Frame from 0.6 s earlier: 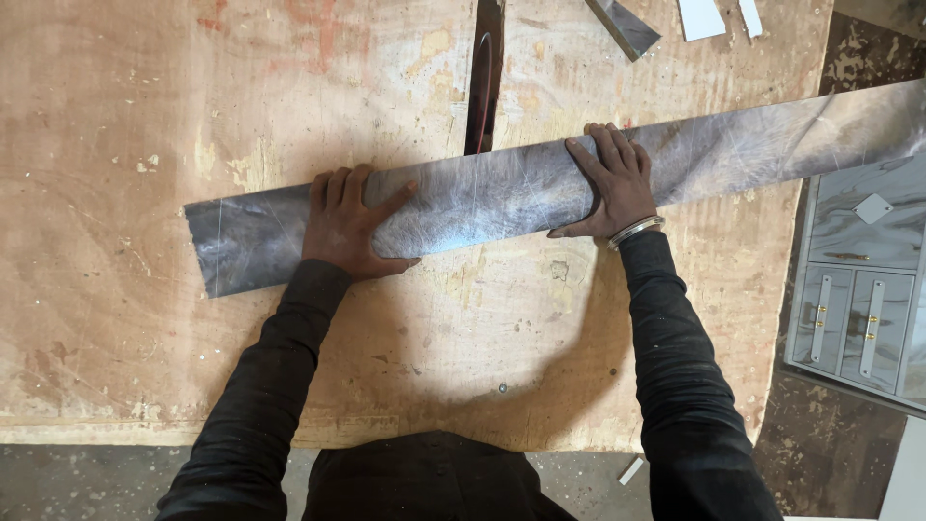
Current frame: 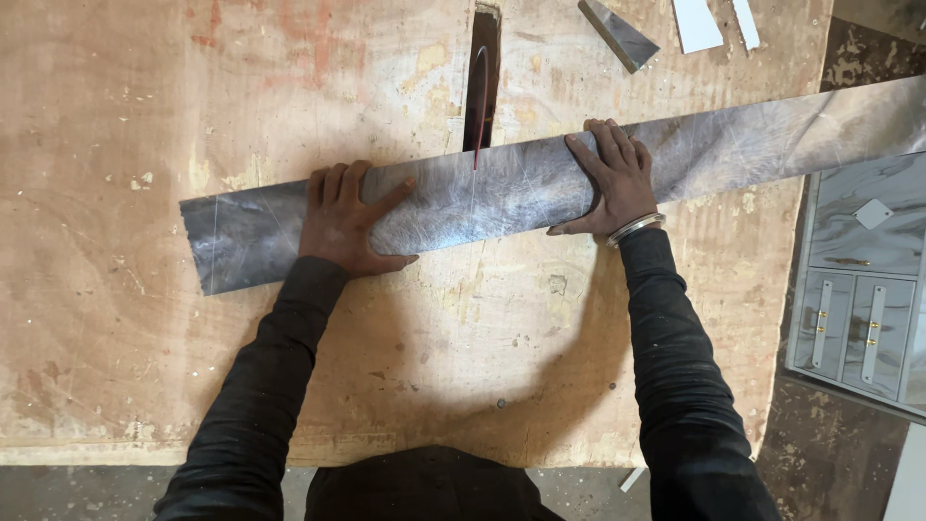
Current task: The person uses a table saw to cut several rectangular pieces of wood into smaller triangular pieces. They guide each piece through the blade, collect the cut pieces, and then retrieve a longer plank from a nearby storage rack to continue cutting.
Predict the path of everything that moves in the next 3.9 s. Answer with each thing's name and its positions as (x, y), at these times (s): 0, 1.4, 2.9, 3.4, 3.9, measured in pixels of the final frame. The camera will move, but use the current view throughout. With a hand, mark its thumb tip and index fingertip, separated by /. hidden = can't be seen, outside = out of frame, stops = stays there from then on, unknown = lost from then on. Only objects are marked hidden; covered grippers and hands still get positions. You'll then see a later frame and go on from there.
long grey marble-patterned plank: (564, 178) (566, 134) (648, 321) (614, 340) (610, 327)
short grey marble-patterned board: hidden hidden (126, 236) (121, 234) (107, 299)
left hand: (408, 261)/(409, 184) (409, 216)/(414, 136) (243, 236)/(208, 182) (380, 290)/(332, 211) (221, 286)/(119, 223)
right hand: (552, 240)/(571, 139) (556, 201)/(576, 97) (484, 358)/(516, 276) (482, 353)/(528, 269) (570, 367)/(620, 297)

